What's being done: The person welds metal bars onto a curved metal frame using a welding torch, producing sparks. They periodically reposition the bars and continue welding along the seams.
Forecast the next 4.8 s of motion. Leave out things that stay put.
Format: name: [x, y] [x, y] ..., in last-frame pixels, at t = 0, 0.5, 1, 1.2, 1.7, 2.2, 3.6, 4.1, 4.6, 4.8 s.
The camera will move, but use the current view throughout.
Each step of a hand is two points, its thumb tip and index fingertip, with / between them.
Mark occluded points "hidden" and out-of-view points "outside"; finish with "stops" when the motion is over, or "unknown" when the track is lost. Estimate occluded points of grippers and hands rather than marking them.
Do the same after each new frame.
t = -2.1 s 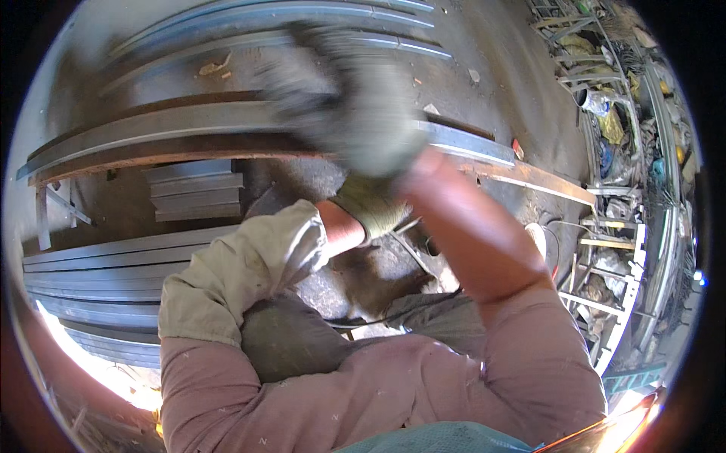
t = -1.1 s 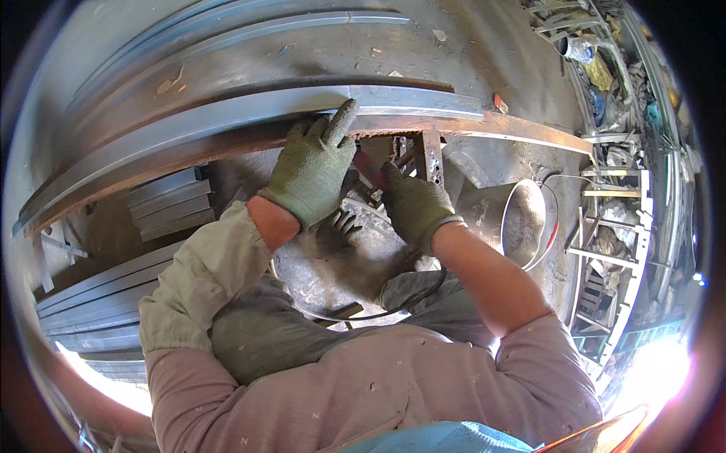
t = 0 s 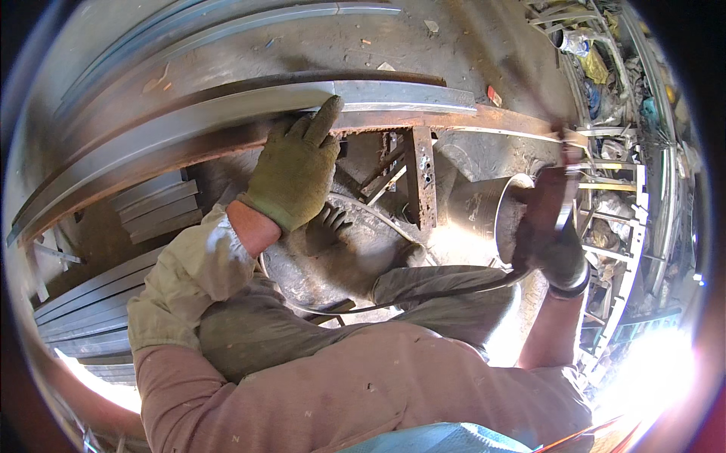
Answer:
red-handled welding torch: [556, 176] [477, 112] [432, 113] [430, 112] [429, 109] [430, 110] [438, 143] [422, 152] stops
left hand: [328, 160]/[325, 148] [327, 167]/[324, 151] [334, 168]/[326, 153] [334, 168]/[326, 152] [333, 166]/[322, 152] [326, 167]/[330, 146] [331, 163]/[328, 153] [388, 232]/[405, 151] [386, 240]/[412, 160] [386, 239]/[412, 158]
right hand: [526, 242]/[515, 199] [500, 124]/[475, 116] [452, 120]/[440, 118] [453, 121]/[436, 116] [450, 123]/[430, 113] [448, 123]/[429, 104] [459, 160]/[449, 154] [444, 172]/[433, 158] [442, 174]/[428, 158] [437, 176]/[427, 150]

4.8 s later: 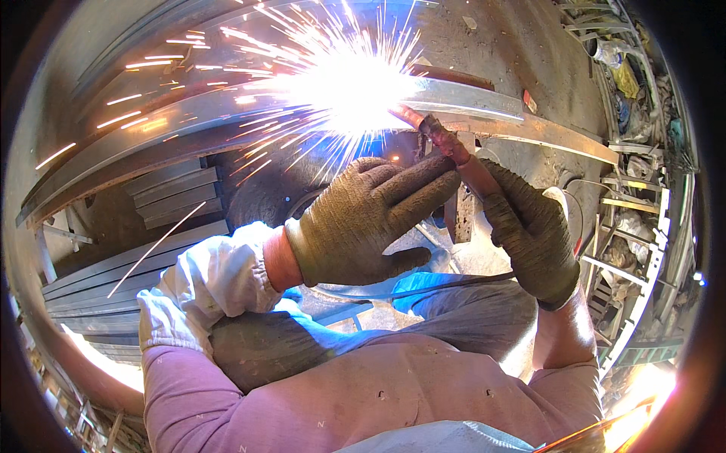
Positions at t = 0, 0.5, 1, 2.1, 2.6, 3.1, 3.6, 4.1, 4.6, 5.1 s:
red-handled welding torch: [468, 165] [468, 165] [463, 169] [428, 181] [429, 183] [428, 182] [427, 180] [504, 173] [516, 173] [514, 172]
long galvanized square steel tube: [273, 96] [273, 96] [273, 96] [273, 96] [273, 96] [273, 96] [273, 96] [273, 96] [280, 112] [284, 103]
left hand: [421, 254]/[460, 171] [418, 252]/[459, 174] [421, 254]/[452, 172] [398, 253]/[425, 176] [393, 254]/[419, 177] [398, 259]/[423, 181] [392, 255]/[421, 182] [223, 122]/[190, 81] [227, 117]/[198, 98] [231, 137]/[200, 92]
right hand: [484, 193]/[474, 162] [485, 192]/[474, 173] [476, 196]/[468, 167] [435, 213]/[437, 187] [434, 210]/[434, 184] [434, 210]/[435, 186] [433, 208]/[433, 188] [506, 209]/[504, 182] [518, 207]/[515, 181] [516, 207]/[512, 179]

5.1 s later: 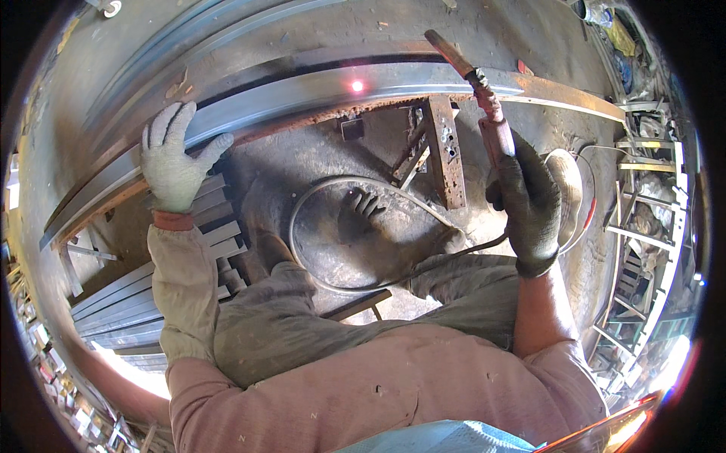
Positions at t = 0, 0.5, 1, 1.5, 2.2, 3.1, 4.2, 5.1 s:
red-handled welding torch: [495, 126] [492, 125] [472, 131] [451, 137] [434, 134] [430, 131] [431, 133] [430, 139]
left hand: [226, 140]/[193, 104] [216, 137]/[195, 107] [216, 126]/[196, 93] [215, 128]/[196, 90] [418, 233]/[420, 140] [408, 231]/[421, 132] [406, 231]/[421, 139] [404, 236]/[424, 142]
right hand: [502, 160]/[496, 135] [498, 160]/[494, 136] [481, 165]/[480, 136] [467, 171]/[464, 146] [451, 164]/[449, 139] [445, 159]/[444, 135] [445, 161]/[445, 136] [444, 165]/[442, 144]

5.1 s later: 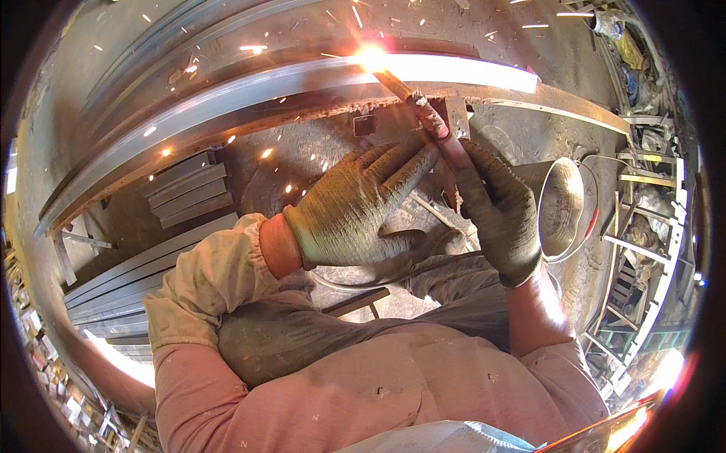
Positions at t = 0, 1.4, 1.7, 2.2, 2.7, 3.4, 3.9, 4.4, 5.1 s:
red-handled welding torch: [445, 139] [446, 146] [445, 144] [447, 148] [444, 148] [445, 150] [442, 151] [442, 151] [470, 136]
left hand: [412, 236]/[441, 143] [406, 235]/[438, 151] [414, 244]/[431, 149] [416, 245]/[434, 151] [407, 242]/[435, 152] [406, 243]/[436, 157] [409, 245]/[441, 158] [293, 135]/[273, 84] [235, 106]/[205, 86]
right hand: [458, 167]/[456, 145] [457, 174]/[456, 156] [459, 175]/[456, 155] [460, 172]/[455, 157] [458, 178]/[456, 158] [459, 178]/[457, 157] [455, 179]/[455, 158] [454, 180]/[455, 158] [482, 169]/[479, 148]

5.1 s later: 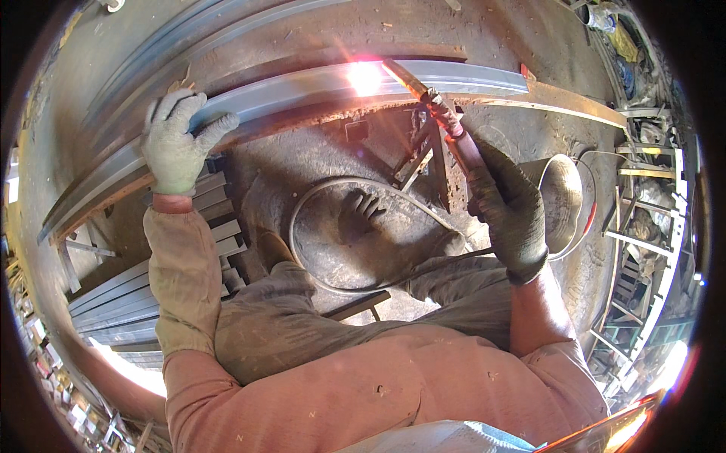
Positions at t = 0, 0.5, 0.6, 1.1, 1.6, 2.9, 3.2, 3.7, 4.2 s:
red-handled welding torch: [458, 136] [456, 139] [454, 138] [439, 135] [435, 131] [435, 136] [434, 133] [435, 136] [433, 141]
left hand: [230, 116]/[200, 99] [223, 119]/[205, 91] [221, 121]/[205, 88] [387, 225]/[399, 141] [409, 235]/[428, 136] [401, 240]/[425, 142] [411, 241]/[424, 141] [408, 244]/[425, 143] [402, 245]/[423, 149]
right hand: [471, 168]/[468, 148] [470, 172]/[467, 151] [469, 172]/[466, 152] [458, 167]/[455, 147] [450, 164]/[450, 142] [449, 167]/[448, 149] [449, 168]/[449, 146] [449, 169]/[448, 149] [448, 172]/[447, 154]

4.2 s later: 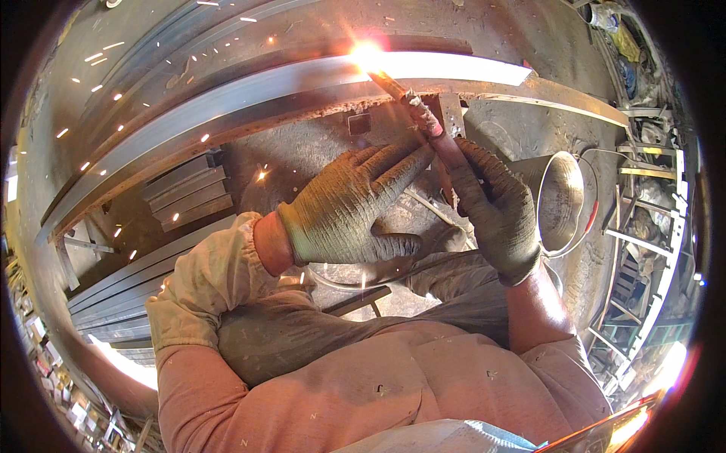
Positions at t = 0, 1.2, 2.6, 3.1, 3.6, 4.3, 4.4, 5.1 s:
red-handled welding torch: [439, 136] [442, 141] [446, 149] [443, 149] stops
left hand: [407, 241]/[430, 143] [407, 247]/[432, 148] [406, 245]/[439, 159] [413, 252]/[437, 157] [408, 252]/[439, 160] [410, 251]/[435, 158] [408, 251]/[439, 159] [362, 199]/[367, 142]

